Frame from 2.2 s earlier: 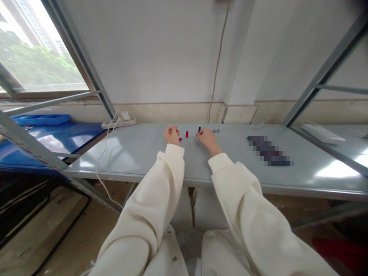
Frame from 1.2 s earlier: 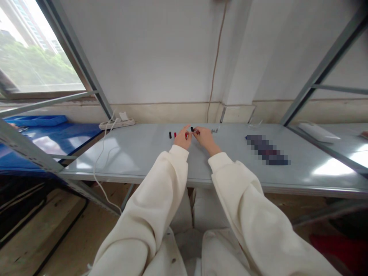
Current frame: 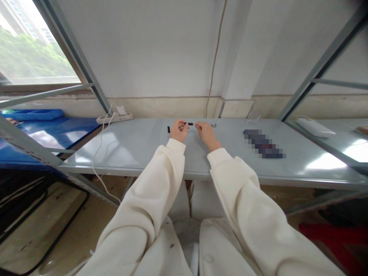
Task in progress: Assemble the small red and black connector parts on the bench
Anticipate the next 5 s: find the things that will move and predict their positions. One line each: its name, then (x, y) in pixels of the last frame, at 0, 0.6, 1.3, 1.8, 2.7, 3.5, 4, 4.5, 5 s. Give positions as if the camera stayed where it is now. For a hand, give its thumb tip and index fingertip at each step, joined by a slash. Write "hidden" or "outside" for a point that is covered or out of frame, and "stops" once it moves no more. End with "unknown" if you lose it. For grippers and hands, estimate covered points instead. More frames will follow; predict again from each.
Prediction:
left hand: (189, 123)/(185, 124) (192, 127)/(189, 126) (183, 123)/(181, 126) (184, 127)/(184, 130) (192, 135)/(192, 136) (186, 129)/(186, 131) (190, 128)/(187, 123) (189, 127)/(189, 124) (193, 125)/(192, 125)
right hand: (197, 126)/(194, 126) (194, 129)/(192, 123) (193, 130)/(194, 130) (191, 133)/(192, 133) (197, 133)/(198, 133) (191, 131)/(195, 128) (194, 128)/(192, 125) (200, 126)/(193, 121) (199, 120)/(196, 128)

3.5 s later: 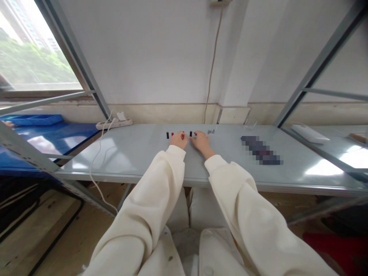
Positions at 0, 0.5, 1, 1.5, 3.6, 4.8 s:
left hand: (185, 135)/(185, 137) (188, 134)/(186, 129) (188, 133)/(188, 130) (192, 131)/(190, 131) (187, 132)/(188, 133) (189, 138)/(189, 135)
right hand: (190, 137)/(194, 134) (193, 134)/(190, 131) (199, 132)/(192, 127) (198, 126)/(195, 134) (190, 135)/(191, 138) (200, 133)/(200, 133)

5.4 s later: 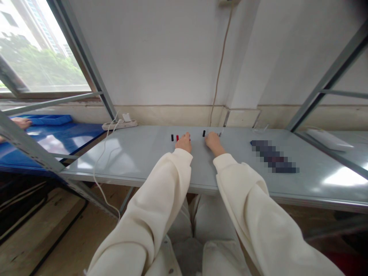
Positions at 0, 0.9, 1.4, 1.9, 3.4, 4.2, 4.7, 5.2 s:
small red connector sleeve: (191, 135) (196, 133) (191, 132) (186, 131) (205, 136) stops
small red connector sleeve: (177, 138) (177, 138) (177, 138) (177, 138) (177, 138) (177, 138) (177, 138) (170, 139)
left hand: (188, 140)/(190, 136) (192, 133)/(192, 132) (186, 130)/(186, 132) (182, 130)/(182, 131) (194, 143)/(195, 143) (187, 138)/(188, 139) (183, 145)/(178, 139) (180, 146)/(178, 143)
right hand: (207, 137)/(207, 137) (201, 128)/(199, 141) (199, 127)/(199, 135) (203, 126)/(200, 134) (204, 138)/(205, 139) (204, 139)/(207, 140) stops

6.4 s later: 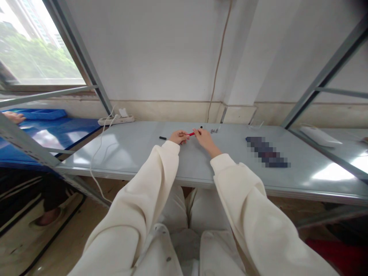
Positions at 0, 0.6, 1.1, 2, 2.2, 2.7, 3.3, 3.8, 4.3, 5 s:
small red connector sleeve: (191, 134) (191, 132) (189, 131) (200, 134) stops
small red connector sleeve: hidden hidden hidden hidden hidden hidden (169, 146) hidden hidden (178, 133)
small black connector sleeve: (163, 138) (163, 138) (163, 138) (163, 138) (163, 138) (163, 138) (156, 146) (152, 152) (159, 137) (164, 131)
left hand: (190, 136)/(188, 136) (190, 132)/(187, 133) (188, 128)/(185, 129) (202, 138)/(202, 131) (201, 139)/(202, 131) (201, 138)/(201, 132) (180, 110)/(179, 105) (151, 154)/(156, 151) (161, 140)/(161, 139) (167, 135)/(168, 134)
right hand: (194, 130)/(195, 137) (196, 132)/(195, 133) (200, 139)/(199, 139) (205, 140)/(207, 139) (205, 140)/(207, 139) (205, 139)/(207, 139) (178, 148)/(178, 138) (170, 152)/(163, 147) unknown

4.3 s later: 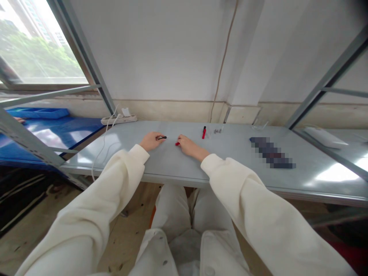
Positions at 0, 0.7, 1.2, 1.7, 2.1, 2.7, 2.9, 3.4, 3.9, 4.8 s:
small black connector sleeve: (163, 137) (168, 131) (168, 131) (173, 131) (197, 123) (196, 130) (195, 130) (193, 129) (197, 129) (203, 138)
left hand: (164, 140)/(164, 139) (170, 135)/(171, 134) (170, 135)/(171, 135) (174, 132)/(176, 131) (195, 123)/(198, 122) (194, 130)/(194, 130) (193, 129)/(193, 130) (192, 127)/(191, 128) (199, 131)/(196, 129) (205, 143)/(202, 142)

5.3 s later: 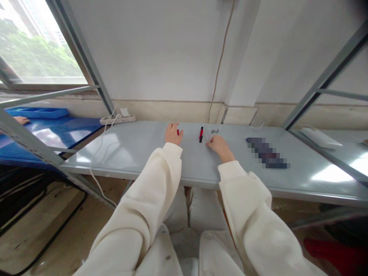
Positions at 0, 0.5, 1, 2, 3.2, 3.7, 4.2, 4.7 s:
small red connector sleeve: (178, 132) (179, 131) (191, 131) (190, 130) (201, 143) (201, 143) (201, 143) (204, 140)
left hand: (183, 131)/(180, 125) (179, 132)/(182, 131) (190, 130)/(190, 129) (191, 128)/(189, 129) (204, 147)/(200, 146) (204, 146)/(200, 145) (201, 142)/(202, 141) (202, 136)/(202, 137)
right hand: (207, 144)/(211, 143) (206, 146)/(211, 145) (197, 134)/(198, 141) (203, 143)/(203, 142) (209, 147)/(211, 146) (209, 146)/(212, 147) (209, 147)/(211, 147) (207, 148)/(208, 147)

